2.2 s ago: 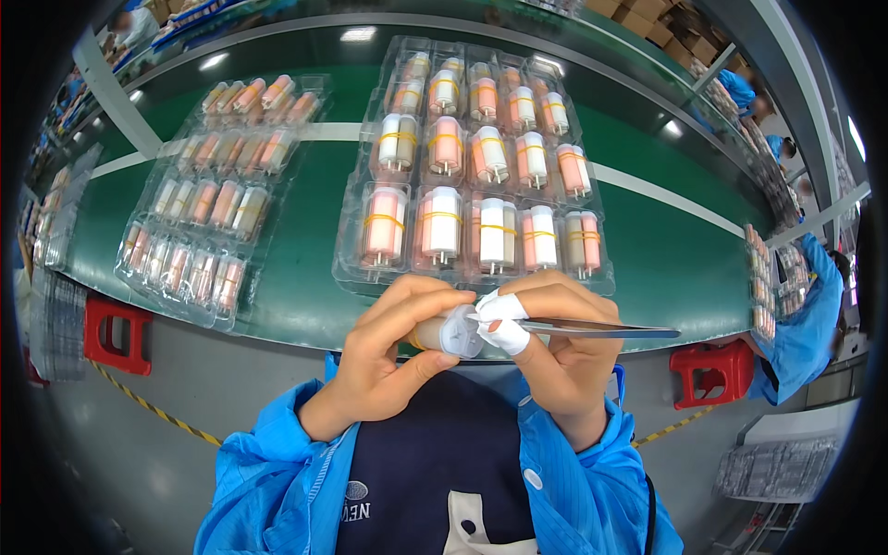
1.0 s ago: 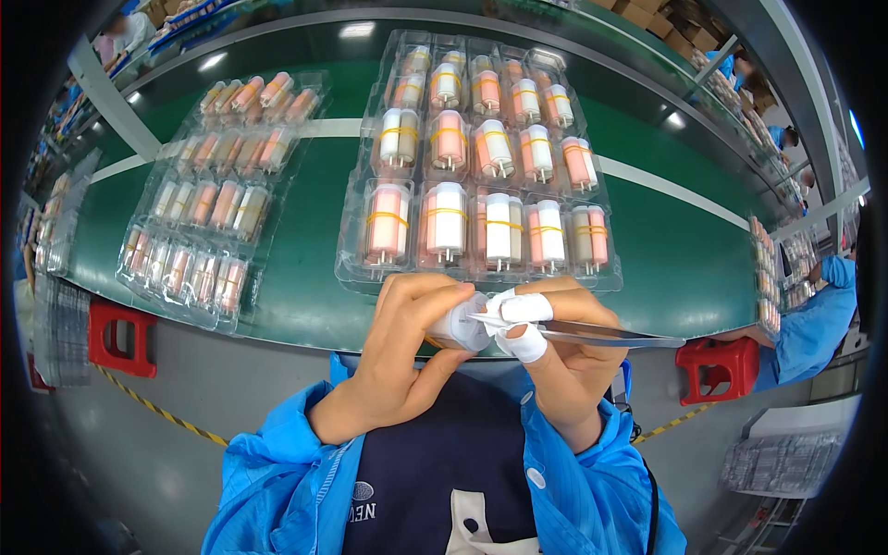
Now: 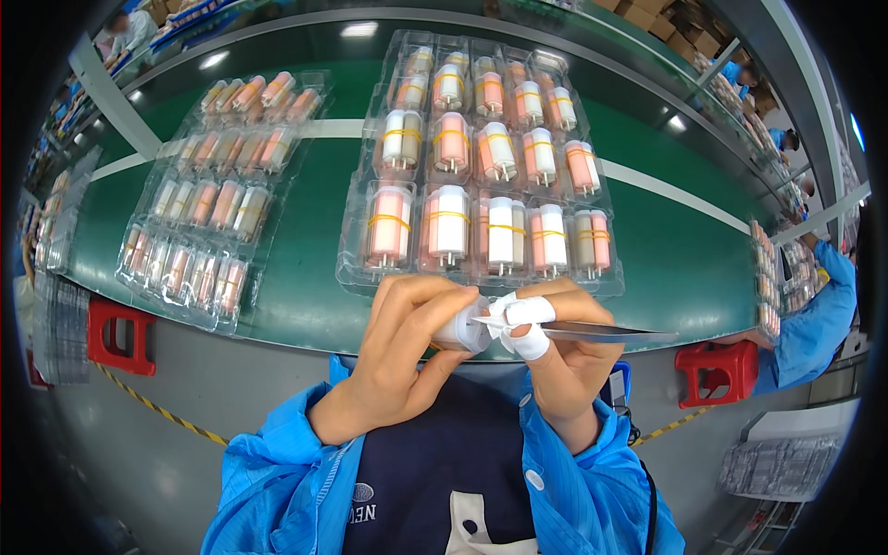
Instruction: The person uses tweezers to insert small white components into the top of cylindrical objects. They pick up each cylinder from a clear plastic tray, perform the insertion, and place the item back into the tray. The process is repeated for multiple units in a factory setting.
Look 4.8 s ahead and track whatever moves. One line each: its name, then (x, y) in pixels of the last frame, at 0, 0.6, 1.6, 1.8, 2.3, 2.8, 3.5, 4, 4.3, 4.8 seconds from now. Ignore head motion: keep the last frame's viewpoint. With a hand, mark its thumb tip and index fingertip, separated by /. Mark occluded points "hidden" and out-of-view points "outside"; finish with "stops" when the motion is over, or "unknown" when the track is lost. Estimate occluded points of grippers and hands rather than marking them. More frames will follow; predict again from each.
metal tweezers: (576, 330) (570, 294) (576, 331) (573, 329) (575, 328) (573, 311) (564, 321) (561, 321) (558, 319) (568, 319)
rubber-banded cylinder bundle: (458, 325) (456, 335) (441, 338) (440, 338) (439, 339) (451, 349) (424, 328) (431, 342) (435, 341) (431, 354)
left hand: (464, 347)/(472, 290) (460, 348)/(470, 300) (462, 376)/(457, 305) (462, 377)/(456, 303) (461, 375)/(455, 302) (465, 371)/(470, 319) (427, 368)/(426, 285) (454, 365)/(449, 301) (458, 379)/(453, 303) (466, 391)/(448, 313)
right hand: (506, 332)/(515, 307) (500, 318)/(496, 304) (501, 338)/(508, 308) (503, 338)/(509, 307) (503, 333)/(506, 310) (499, 327)/(493, 316) (506, 345)/(509, 309) (511, 339)/(515, 298) stops

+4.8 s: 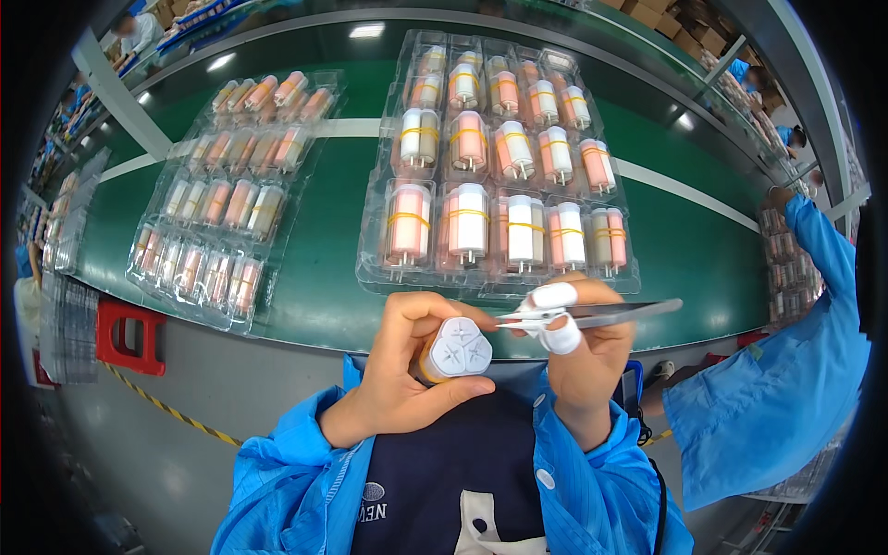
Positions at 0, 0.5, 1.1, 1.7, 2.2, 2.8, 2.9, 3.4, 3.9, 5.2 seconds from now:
metal tweezers: (588, 315) (592, 340) (587, 328) (585, 327) (588, 310) (583, 292) (577, 298) (586, 316) (575, 352) (579, 315)
rubber-banded cylinder bundle: (452, 351) (470, 340) (469, 336) (469, 333) (473, 336) (453, 324) (452, 324) (459, 326) (461, 327) (453, 328)
left hand: (487, 388)/(470, 310) (484, 367)/(480, 302) (481, 358)/(482, 300) (478, 354)/(483, 298) (471, 346)/(484, 302) (476, 356)/(463, 286) (476, 357)/(462, 286) (471, 348)/(465, 291) (476, 356)/(461, 295) (476, 355)/(465, 291)
right hand: (534, 329)/(536, 297) (528, 345)/(537, 312) (518, 332)/(524, 307) (520, 331)/(526, 309) (514, 324)/(514, 315) (536, 310)/(532, 282) (528, 319)/(526, 289) (527, 333)/(536, 297) (493, 354)/(506, 319) (513, 321)/(518, 293)

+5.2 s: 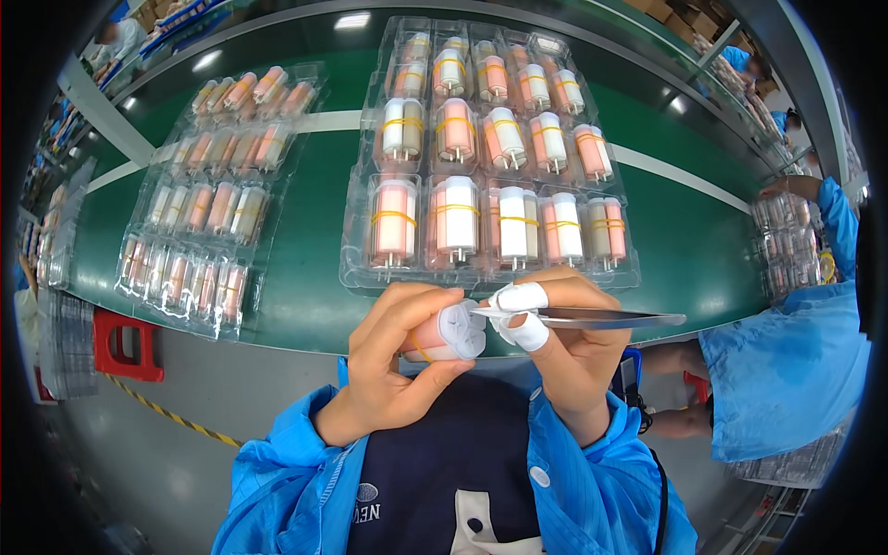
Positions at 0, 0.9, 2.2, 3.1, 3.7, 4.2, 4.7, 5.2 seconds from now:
metal tweezers: (579, 318) (575, 315) (573, 321) (578, 321) (580, 316) (646, 288) (652, 268) (638, 275)
rubber-banded cylinder bundle: (444, 333) (442, 334) (441, 338) (450, 333) (455, 330) (471, 320) (421, 45) (404, 69)
rubber-banded cylinder bundle: (269, 85) (269, 85) (269, 85) (269, 85) (269, 85) (269, 85) (269, 85) (260, 69)
left hand: (469, 359)/(456, 293) (467, 357)/(456, 302) (461, 359)/(444, 304) (468, 353)/(460, 300) (468, 350)/(469, 300) (467, 338)/(472, 268) (417, 80)/(408, 39) (307, 75)/(282, 64)
right hand: (507, 324)/(512, 295) (497, 321)/(496, 304) (496, 330)/(499, 304) (509, 331)/(506, 307) (507, 329)/(503, 311) (599, 295)/(616, 260) (636, 256)/(640, 248) (616, 266)/(622, 262)

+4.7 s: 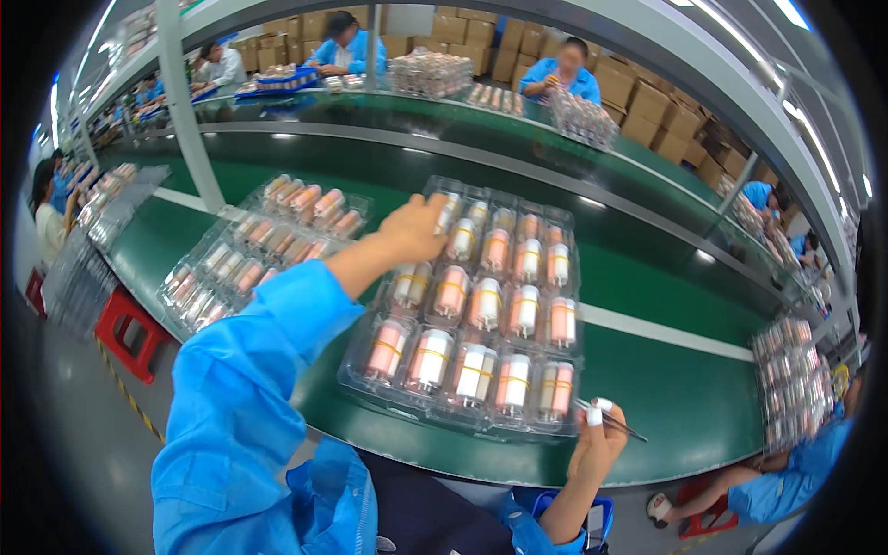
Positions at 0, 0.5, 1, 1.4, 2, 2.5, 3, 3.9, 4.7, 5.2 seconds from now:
metal tweezers: (610, 420) (603, 427) (604, 431) (604, 428) (541, 473) (531, 469) (527, 462) (533, 446) (527, 454) (527, 453)
rubber-banded cylinder bundle: (444, 214) (428, 232) stops
rubber-banded cylinder bundle: (329, 204) (325, 189) (321, 175) (318, 163) (445, 446) (439, 446) (441, 446) (438, 451) (431, 462) (430, 462)
left hand: (441, 238)/(441, 200) (361, 204)/(345, 186) (342, 206)/(329, 194) (320, 165)/(326, 157) (450, 470)/(462, 415) (442, 467)/(458, 417) (440, 466)/(457, 418) (438, 464)/(459, 423) (422, 474)/(455, 432) (422, 475)/(455, 433)
right hand: (596, 410)/(603, 403) (583, 418)/(591, 415) (582, 421)/(588, 417) (584, 419)/(590, 414) (493, 470)/(506, 451) (478, 470)/(494, 448) (475, 464)/(488, 441) (475, 453)/(475, 442) (475, 459)/(485, 438) (475, 459)/(485, 439)

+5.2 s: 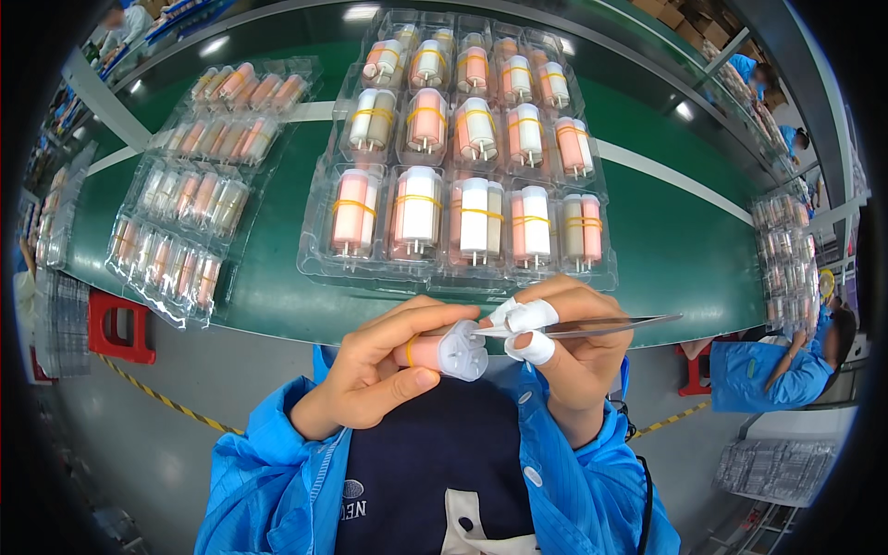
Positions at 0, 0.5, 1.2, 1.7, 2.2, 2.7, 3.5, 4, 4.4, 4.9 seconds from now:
rubber-banded cylinder bundle: (443, 351) (447, 349) (446, 336) (447, 328) (444, 329) (445, 329) (436, 336) stops
left hand: (440, 381)/(469, 310) (454, 380)/(472, 308) (462, 375)/(461, 303) (460, 354)/(452, 299) (456, 351)/(453, 302) (458, 355)/(456, 304) (454, 367)/(451, 298) stops
right hand: (507, 345)/(517, 314) (505, 335)/(502, 321) (518, 348)/(529, 312) (502, 340)/(511, 312) (499, 341)/(508, 316) (498, 339)/(506, 317) (503, 334)/(510, 301) (511, 340)/(526, 301) (499, 339)/(507, 306) (496, 336)/(499, 304)

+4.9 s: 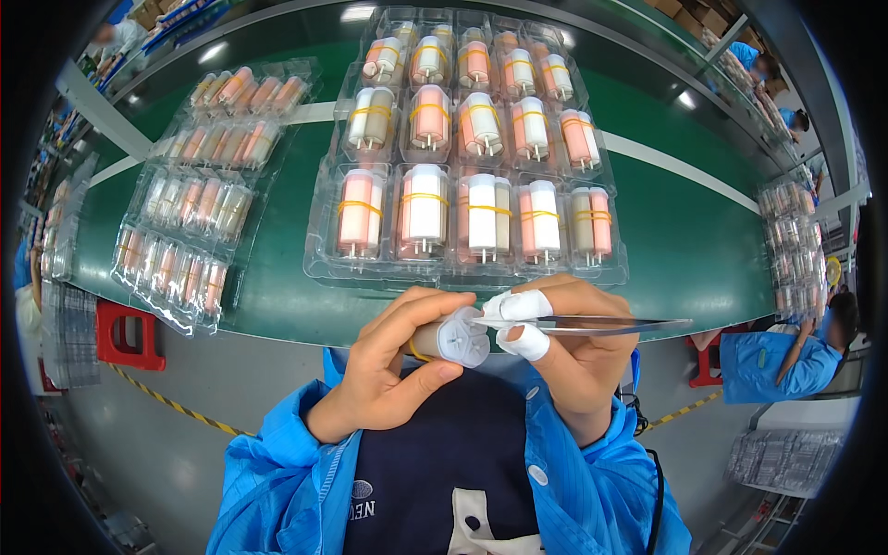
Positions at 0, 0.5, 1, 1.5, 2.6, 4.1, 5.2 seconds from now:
metal tweezers: (583, 325) (580, 324) (555, 318) (607, 305) (566, 350) (564, 328) (562, 291)
left hand: (464, 371)/(466, 297) (462, 371)/(465, 298) (463, 367)/(473, 310) (454, 372)/(463, 302) (461, 360)/(458, 302) stops
right hand: (508, 335)/(511, 302) (509, 330)/(511, 308) (503, 333)/(492, 316) (543, 330)/(549, 293) (498, 348)/(506, 316) (499, 330)/(500, 309) (492, 321)/(486, 306)

